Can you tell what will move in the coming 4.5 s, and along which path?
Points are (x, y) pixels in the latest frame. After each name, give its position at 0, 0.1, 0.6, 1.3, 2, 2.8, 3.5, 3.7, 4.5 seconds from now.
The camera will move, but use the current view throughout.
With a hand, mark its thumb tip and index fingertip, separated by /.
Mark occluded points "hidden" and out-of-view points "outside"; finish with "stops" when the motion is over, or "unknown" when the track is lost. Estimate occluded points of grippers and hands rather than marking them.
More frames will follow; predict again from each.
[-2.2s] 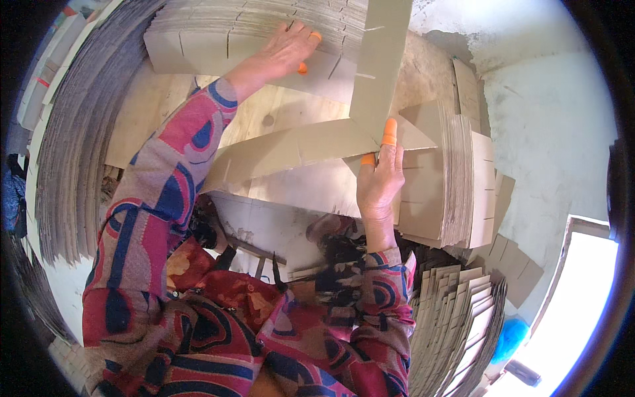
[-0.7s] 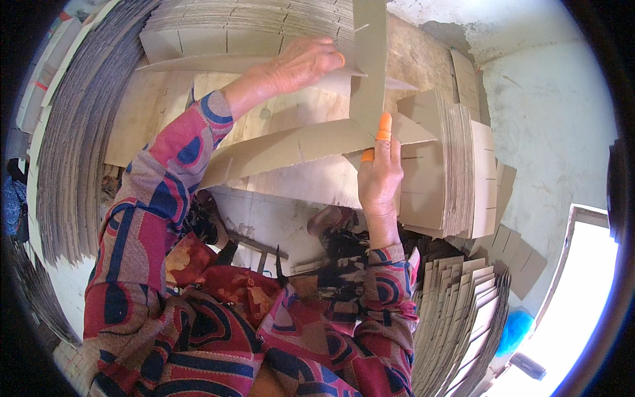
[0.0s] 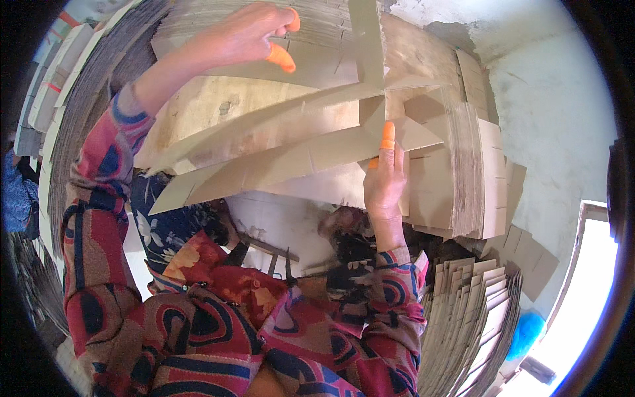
short slotted cardboard strip: (370, 77) (368, 74) (369, 75) (385, 83) (386, 92) (379, 146) (377, 146) (380, 156) (380, 156)
long slotted cardboard strip: (296, 161) (295, 160) (304, 158) (317, 173) (318, 179) (317, 198) (302, 185) (300, 183) (313, 189)
long slotted cardboard strip: (293, 109) (291, 108) (298, 103) (316, 137) (322, 149) (325, 177) (300, 163) (259, 171) (259, 171)
long slotted cardboard strip: (263, 65) (263, 65) (259, 54) (270, 66) (275, 65) (286, 97) (287, 113) (257, 115) (257, 115)
left hand: (290, 64)/(298, 32) (289, 53)/(295, 22) (300, 50)/(309, 41) (315, 51)/(322, 45) (328, 54)/(335, 48) (331, 97)/(336, 91) (234, 180)/(232, 170) (242, 182)/(242, 164) (264, 204)/(267, 161)
right hand: (378, 160)/(388, 125) (378, 159)/(386, 125) (380, 160)/(388, 127) (388, 180)/(405, 146) (392, 189)/(403, 154) (391, 206)/(395, 172) (398, 180)/(398, 173) (408, 184)/(414, 171) (452, 184)/(456, 179)

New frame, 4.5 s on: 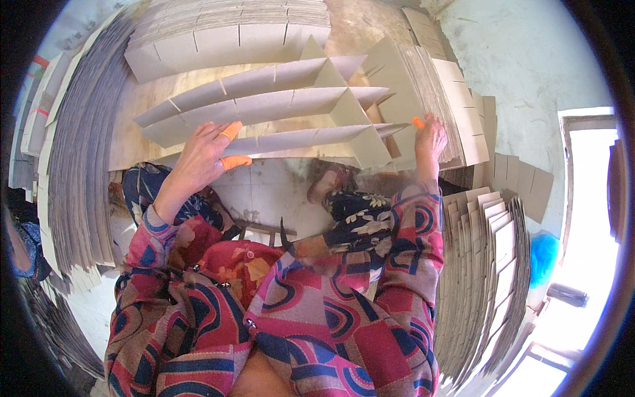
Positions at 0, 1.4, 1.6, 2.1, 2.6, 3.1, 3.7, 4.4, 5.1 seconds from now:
long slotted cardboard strip: (286, 141) (264, 147) (262, 147) (260, 148) stops
long slotted cardboard strip: (250, 83) (250, 83) (250, 83) (250, 83) (250, 83) (250, 83) (235, 81) stops
short slotted cardboard strip: (399, 97) (324, 84) (327, 80) (323, 78) (322, 82) (315, 83) (306, 84) (297, 96) (294, 113)
left hand: (244, 164)/(240, 124) (244, 149)/(248, 141) (244, 149)/(249, 142) (242, 147)/(249, 139) (242, 146)/(249, 139) (244, 133)/(240, 115) (236, 72)/(237, 71) (237, 70)/(239, 69) (245, 94)/(243, 74)
right hand: (424, 123)/(427, 118) (365, 124)/(376, 94) (364, 120)/(374, 91) (364, 115)/(372, 84) (359, 117)/(367, 88) (353, 126)/(361, 99) (347, 125)/(348, 97) (328, 112)/(333, 106) (353, 112)/(348, 100)

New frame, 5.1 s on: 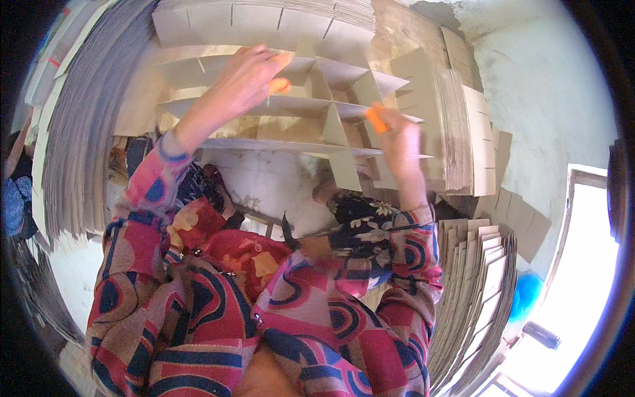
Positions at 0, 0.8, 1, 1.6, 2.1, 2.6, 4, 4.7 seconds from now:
long slotted cardboard strip: (283, 146) (283, 146) (283, 143) (273, 143) (271, 142) (270, 142) (287, 137) (270, 134)
short slotted cardboard strip: (417, 104) (427, 108) (438, 104) (324, 78) (289, 87) (290, 86) (278, 99) (278, 99)
short slotted cardboard strip: hidden hidden hidden (418, 120) (418, 120) (418, 120) (418, 120) (437, 105)
left hand: (281, 82)/(284, 60) (245, 151)/(244, 117) (249, 142)/(248, 111) (250, 139)/(249, 133) (251, 138)/(250, 135) (249, 137)/(253, 133) (259, 149)/(277, 107) (224, 133)/(217, 96)
right hand: (383, 123)/(380, 110) (444, 146)/(450, 146) (453, 149)/(452, 144) (364, 149)/(392, 112) (325, 148)/(347, 104) (325, 148)/(345, 101) (443, 143)/(460, 134) (453, 140)/(456, 144)

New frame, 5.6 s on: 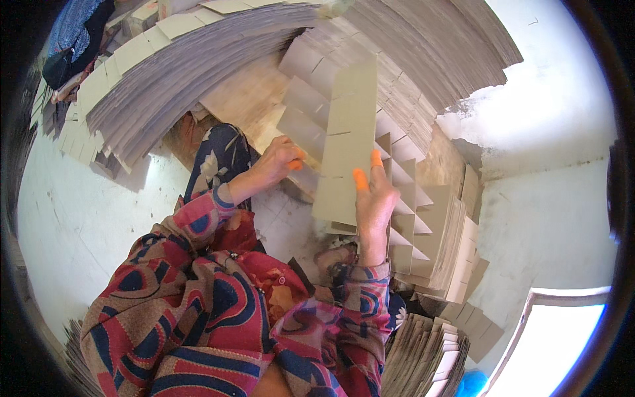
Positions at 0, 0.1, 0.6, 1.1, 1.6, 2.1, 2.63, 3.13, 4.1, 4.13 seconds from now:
short slotted cardboard strip: (403, 218) (403, 218) (403, 218) (403, 218) (382, 196) (369, 197) (378, 222) (375, 222) hidden hidden
long slotted cardboard strip: (310, 179) (309, 179) (305, 177) (321, 184) (329, 190) (326, 160) (324, 179) (323, 180) (187, 15) (188, 20)
short slotted cardboard strip: (349, 141) (349, 140) (343, 137) (323, 144) (311, 179) hidden hidden hidden hidden hidden
left hand: (300, 167)/(303, 157) (300, 166)/(303, 158) (300, 164)/(303, 156) (303, 162)/(304, 157) (303, 175)/(325, 147) (314, 144)/(340, 129) (309, 155)/(320, 143) (310, 155)/(316, 150) (181, 34)/(179, 10) (181, 39)/(177, 14)
right hand: (361, 173)/(378, 153) (361, 169)/(377, 150) (351, 164)/(365, 146) (322, 165)/(328, 155) (395, 166)/(418, 160) (343, 196)/(358, 174) (347, 199)/(363, 188) (346, 197)/(356, 199) (430, 238)/(445, 233) (430, 240)/(445, 235)

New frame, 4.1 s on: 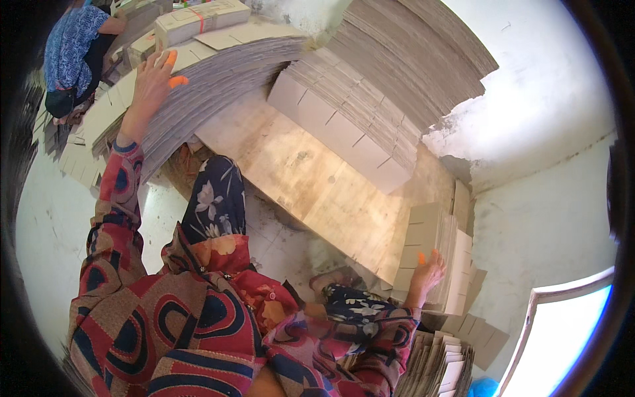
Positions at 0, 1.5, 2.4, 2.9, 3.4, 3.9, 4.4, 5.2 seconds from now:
short slotted cardboard strip: (420, 246) (482, 226) (429, 170) (432, 170) (433, 176) (433, 177) (411, 180) (416, 170)
long slotted cardboard strip: (332, 126) (332, 126) (334, 131) (337, 131) (333, 143) (334, 159) (342, 182) (348, 199)
long slotted cardboard strip: hidden hidden hidden hidden hidden (353, 136) (353, 136) (336, 129)
left hand: (178, 74)/(174, 50) (242, 174)/(245, 152) (360, 142)/(366, 139) (366, 145)/(368, 143) (355, 159)/(356, 158) (358, 177)/(364, 177) (369, 210)/(375, 201) (361, 145)/(373, 136)
right hand: (422, 257)/(436, 250) (458, 260)/(455, 265) (410, 213)/(429, 206) (412, 213)/(431, 208) (410, 213)/(427, 209) (411, 215)/(429, 207) (390, 217)/(407, 205) (388, 219)/(411, 200)

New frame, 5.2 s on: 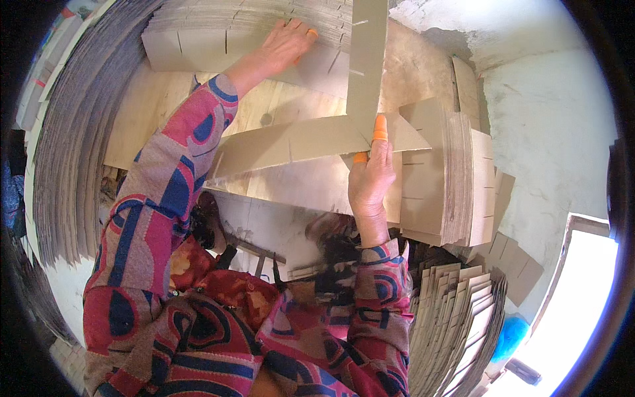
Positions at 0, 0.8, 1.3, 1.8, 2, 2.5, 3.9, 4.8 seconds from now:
short slotted cardboard strip: (365, 74) (376, 76) (370, 81) (371, 83) (366, 82) (366, 86) (368, 93) (373, 94)
long slotted cardboard strip: (291, 142) (294, 147) (296, 154) (293, 155) (287, 161) (295, 164) (294, 172) (300, 176)
long slotted cardboard strip: (253, 52) (260, 70) (258, 71) (287, 96) (281, 121) (293, 115) (294, 126) (296, 130)
long slotted cardboard strip: hidden (253, 55) (253, 55) (253, 55) (253, 55) (254, 53) (273, 61) (272, 69)
left hand: (294, 55)/(306, 38) (324, 73)/(323, 72) (317, 74)/(323, 72) (320, 103)/(322, 82) (297, 74)/(298, 39) (295, 54)/(304, 36) (312, 47)/(320, 46) (312, 55)/(323, 52)
right hand: (359, 150)/(383, 117) (367, 162)/(384, 121) (364, 161)/(384, 126) (361, 161)/(382, 129) (363, 168)/(380, 133) (360, 169)/(381, 135) (367, 187)/(382, 151) (368, 193)/(384, 156)

